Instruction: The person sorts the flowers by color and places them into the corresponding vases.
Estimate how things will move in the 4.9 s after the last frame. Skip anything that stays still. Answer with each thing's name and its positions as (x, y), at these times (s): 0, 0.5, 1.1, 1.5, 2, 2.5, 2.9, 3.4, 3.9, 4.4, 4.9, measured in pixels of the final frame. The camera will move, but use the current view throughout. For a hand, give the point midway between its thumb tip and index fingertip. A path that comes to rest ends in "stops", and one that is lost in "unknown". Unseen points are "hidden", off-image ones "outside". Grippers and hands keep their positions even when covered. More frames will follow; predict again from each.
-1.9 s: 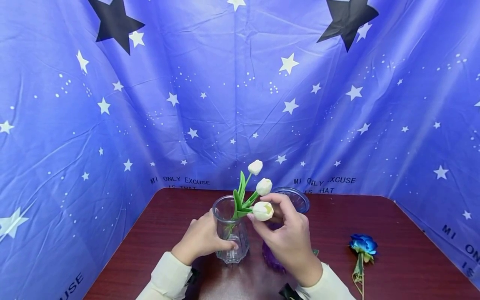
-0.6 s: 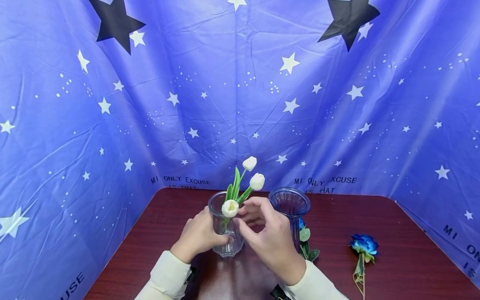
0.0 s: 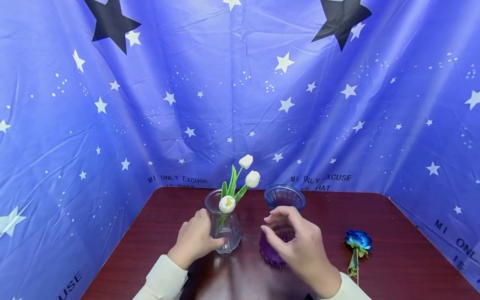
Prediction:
left hand: (222, 231) (230, 256) (258, 240) (276, 228) (288, 221) stops
right hand: (273, 223) (294, 223) (314, 218) (318, 217) (313, 228) (309, 239) (307, 243) (308, 247) (309, 250) (311, 251) (316, 246)

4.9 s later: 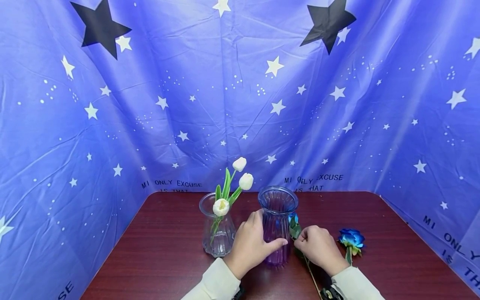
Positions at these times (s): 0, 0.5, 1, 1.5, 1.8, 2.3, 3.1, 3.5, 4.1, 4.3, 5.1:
blue rose: (298, 237) (300, 228) (304, 221) (309, 212) (309, 206) (313, 197) (318, 189) (327, 185) (357, 176) (367, 173) (414, 177)
right hand: (310, 246) (309, 236) (312, 228) (316, 220) (318, 214) (321, 202) (324, 197) (331, 196) (356, 189) (368, 188) (405, 190)

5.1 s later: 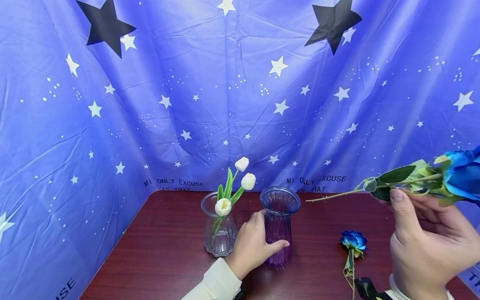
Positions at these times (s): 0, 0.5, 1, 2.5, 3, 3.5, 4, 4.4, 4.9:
blue rose: (420, 180) (396, 179) (361, 180) (314, 184) (302, 186) (293, 188) (287, 189) (283, 191) (279, 191)
right hand: (410, 193) (387, 193) (358, 196) (314, 200) (307, 203) (301, 206) (298, 206) stops

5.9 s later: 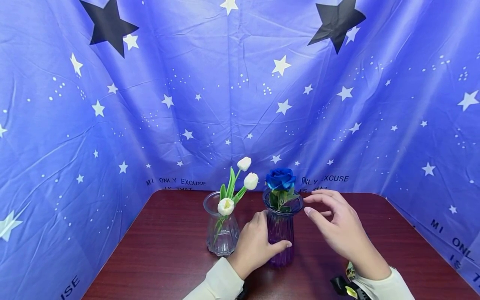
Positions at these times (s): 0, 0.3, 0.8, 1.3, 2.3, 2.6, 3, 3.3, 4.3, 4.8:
blue rose: (351, 268) (351, 268) (351, 268) (351, 268) (351, 268) (351, 268) (351, 268) (355, 255) stops
right hand: (312, 205) (321, 204) (333, 204) (346, 215) (362, 238) (365, 244) (369, 251) (368, 254) (366, 261) (366, 260)

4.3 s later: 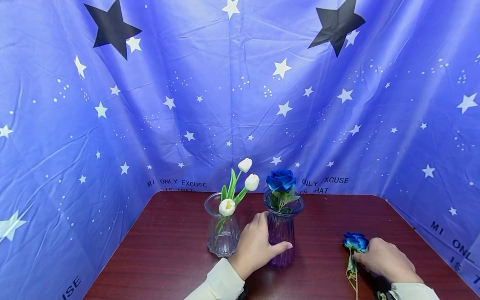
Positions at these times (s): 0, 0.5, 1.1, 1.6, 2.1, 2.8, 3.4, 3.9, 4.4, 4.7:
blue rose: (354, 254) (354, 253) (355, 245) (356, 234) (356, 224) (355, 212) (355, 204) (367, 195) (379, 191) (390, 190)
right hand: (367, 263) (366, 261) (368, 252) (368, 240) (366, 230) (363, 217) (362, 210) (374, 201) (378, 190) (389, 189)

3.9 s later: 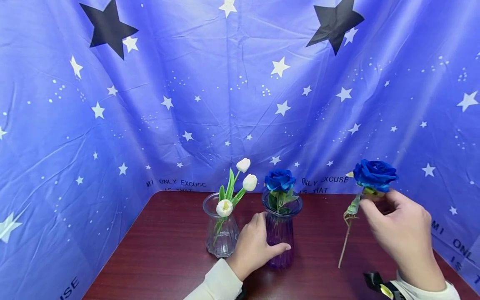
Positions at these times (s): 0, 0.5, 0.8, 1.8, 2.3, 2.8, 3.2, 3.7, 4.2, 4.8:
blue rose: (365, 196) (377, 192) (388, 191) (380, 196) (376, 199) (356, 197) (339, 199) (322, 200) (311, 203) (303, 206)
right hand: (373, 202) (377, 190) (388, 189) unknown

